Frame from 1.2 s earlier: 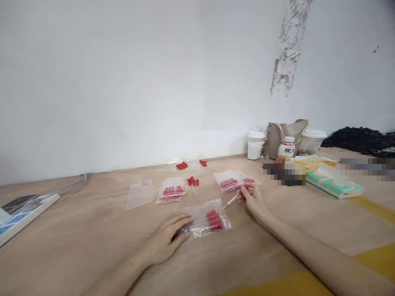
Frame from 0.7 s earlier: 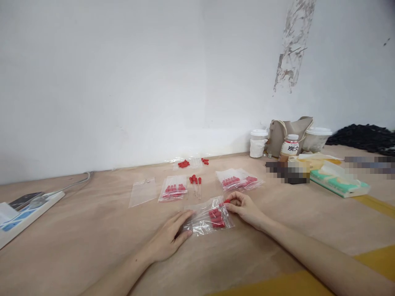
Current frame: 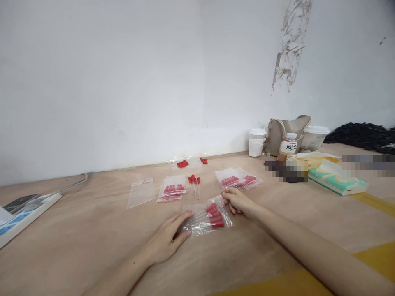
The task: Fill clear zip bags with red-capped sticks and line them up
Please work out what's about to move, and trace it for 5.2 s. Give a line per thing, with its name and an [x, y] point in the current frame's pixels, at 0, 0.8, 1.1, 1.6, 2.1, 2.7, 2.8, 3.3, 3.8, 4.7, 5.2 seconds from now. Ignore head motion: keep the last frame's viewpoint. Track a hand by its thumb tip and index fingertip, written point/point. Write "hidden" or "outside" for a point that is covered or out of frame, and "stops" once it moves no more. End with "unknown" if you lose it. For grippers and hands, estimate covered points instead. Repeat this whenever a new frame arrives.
clear zip bag of red-capped sticks: [207, 217] [209, 188] [172, 184] [169, 186] stops
clear zip bag: [141, 192] [141, 192] [141, 191] [127, 210] [197, 229] [208, 223] [208, 222] stops
red-capped stick: [199, 185] [199, 185] [199, 185] [199, 185] [202, 185] [240, 194] [239, 195] [232, 199] [220, 215] [211, 220] [209, 220]
left hand: [188, 231]/[195, 214] [184, 219]/[188, 215] [152, 204]/[150, 196] [142, 232]/[136, 221] [177, 271]/[187, 260] [187, 238]/[192, 226] [188, 239]/[193, 223] [188, 239]/[192, 221] [189, 239]/[195, 221] [192, 238]/[196, 222] [192, 238]/[196, 226]
right hand: [221, 195]/[221, 198] [224, 181]/[225, 183] [178, 178]/[181, 179] [199, 190]/[202, 194] [203, 186]/[203, 182] [238, 188]/[244, 180] [237, 190]/[242, 181] [232, 195]/[237, 193] [226, 217]/[226, 213] [225, 218]/[221, 215] [221, 211]/[219, 218]

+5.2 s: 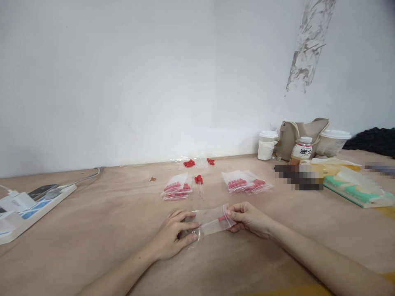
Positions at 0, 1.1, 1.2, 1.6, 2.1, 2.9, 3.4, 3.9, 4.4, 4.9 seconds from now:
red-capped stick: hidden hidden hidden hidden [206, 184] [238, 201] [218, 216] [216, 222] stops
red-capped stick: hidden hidden hidden hidden hidden [220, 184] [220, 184] [220, 184] [215, 185] [245, 191]
left hand: [197, 238]/[202, 225] [193, 234]/[201, 225] stops
right hand: [228, 213]/[225, 220] [232, 213]/[234, 213] [231, 201]/[232, 200] [204, 186]/[205, 187] [203, 183]/[205, 180] [244, 190]/[245, 192] [229, 215]/[230, 213] [231, 204]/[233, 207] [215, 187]/[219, 175] [243, 183]/[247, 175]

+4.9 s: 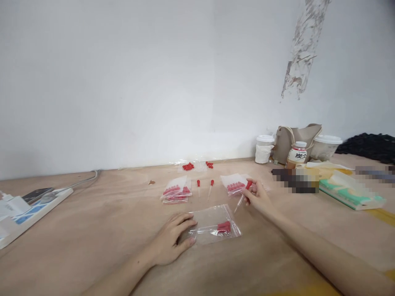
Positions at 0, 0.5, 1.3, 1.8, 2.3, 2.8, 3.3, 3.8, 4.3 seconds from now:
red-capped stick: [244, 194] [225, 212] [213, 222] stops
red-capped stick: [211, 187] [211, 187] [211, 187] [211, 187] [211, 188] [245, 194] [258, 207] [223, 215] [212, 219]
right hand: [242, 186]/[246, 179] [232, 207]/[232, 206] [226, 216]/[226, 211] [229, 208]/[229, 208] [212, 186]/[212, 188] [246, 196]/[242, 197] [259, 209]/[256, 210] [231, 216]/[230, 214] [230, 211]/[232, 208]

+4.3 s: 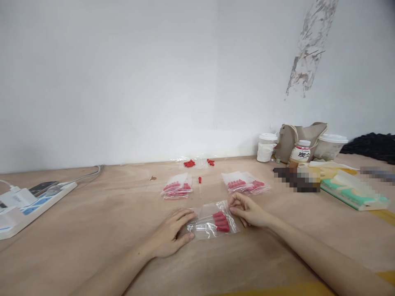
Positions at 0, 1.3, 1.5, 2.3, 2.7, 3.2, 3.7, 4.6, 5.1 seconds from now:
clear zip bag of red-capped sticks: [176, 184] [176, 184] [176, 184] [176, 184] [176, 184] [176, 184] [176, 184] [150, 193] [149, 191]
clear zip bag: [212, 220] [212, 219] [212, 219] [212, 220] [212, 218] [213, 220] [225, 220] [202, 198] [198, 190]
stack of filled clear zip bags: [177, 192] [177, 192] [177, 192] [177, 192] [177, 192] [177, 192] [177, 192] [158, 199] [156, 198]
red-capped stick: [200, 184] [243, 195] [236, 199] [227, 208] [216, 210] [211, 212] hidden hidden hidden
left hand: [192, 235]/[198, 215] [192, 235]/[198, 219] [191, 235]/[198, 217] [191, 234]/[197, 210] [192, 233]/[196, 211] [192, 235]/[198, 212] [187, 221]/[194, 209] [178, 198]/[180, 191] [189, 204]/[197, 199]
right hand: [230, 208]/[232, 205] [243, 187]/[249, 185] [240, 190]/[244, 191] [235, 210]/[237, 205] [225, 209]/[224, 208] [225, 206]/[226, 204] [237, 209]/[237, 210] [218, 197]/[218, 200] [214, 198]/[207, 197]

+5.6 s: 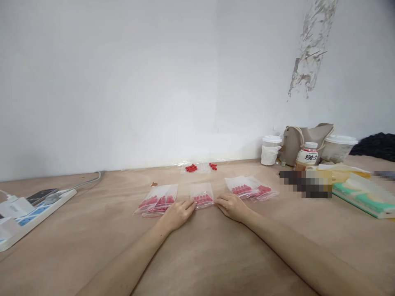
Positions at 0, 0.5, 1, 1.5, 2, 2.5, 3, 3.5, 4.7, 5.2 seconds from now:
clear zip bag of red-capped sticks: [151, 199] [151, 199] [151, 199] [151, 199] [151, 199] [151, 199] [151, 198] [138, 183] [196, 195] [198, 194]
clear zip bag: [202, 196] [202, 195] [201, 195] [200, 193] [203, 194] [213, 192] [214, 188] [216, 189] [218, 186] [218, 186]
left hand: [192, 207]/[197, 205] [191, 207]/[192, 209] [194, 208]/[192, 211] [192, 207]/[192, 210] [193, 207]/[190, 211] [189, 204]/[189, 202] [151, 213]/[157, 197] [142, 179]/[146, 179] [191, 207]/[196, 206] [189, 206]/[191, 206]
right hand: [217, 203]/[215, 204] [217, 203]/[219, 207] [204, 206]/[205, 207] [199, 208]/[202, 210] [218, 202]/[219, 204] [229, 197]/[228, 198] [219, 198]/[213, 193] [220, 198]/[215, 194] [210, 202]/[208, 203] [213, 198]/[211, 201]

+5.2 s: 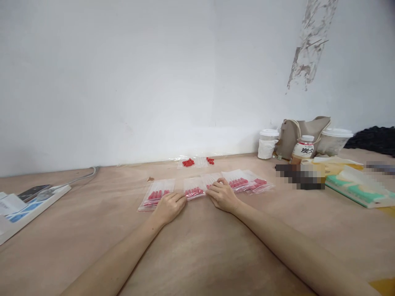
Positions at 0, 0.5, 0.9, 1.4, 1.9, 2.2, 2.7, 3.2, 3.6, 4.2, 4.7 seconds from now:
clear zip bag of red-capped sticks: [194, 188] [193, 189] [191, 187] [193, 188] [190, 188] [191, 188] [186, 188] [187, 184] stops
clear zip bag of red-capped sticks: [159, 192] [159, 192] [159, 192] [159, 192] [160, 191] [159, 191] [157, 189] [155, 188] [202, 183] [206, 187] [206, 187]
left hand: [185, 200]/[188, 200] [185, 199]/[185, 201] [182, 199]/[183, 201] [182, 198]/[181, 203] [167, 190]/[163, 184] [161, 193]/[151, 187] unknown
right hand: [209, 192]/[207, 195] [199, 196]/[198, 197] [188, 198]/[191, 200] [205, 192]/[206, 195] [202, 197]/[206, 190] [203, 201]/[199, 188] [196, 206]/[192, 192] [199, 199]/[197, 188] [211, 197]/[204, 187] [216, 195]/[210, 194] [218, 194]/[213, 194]

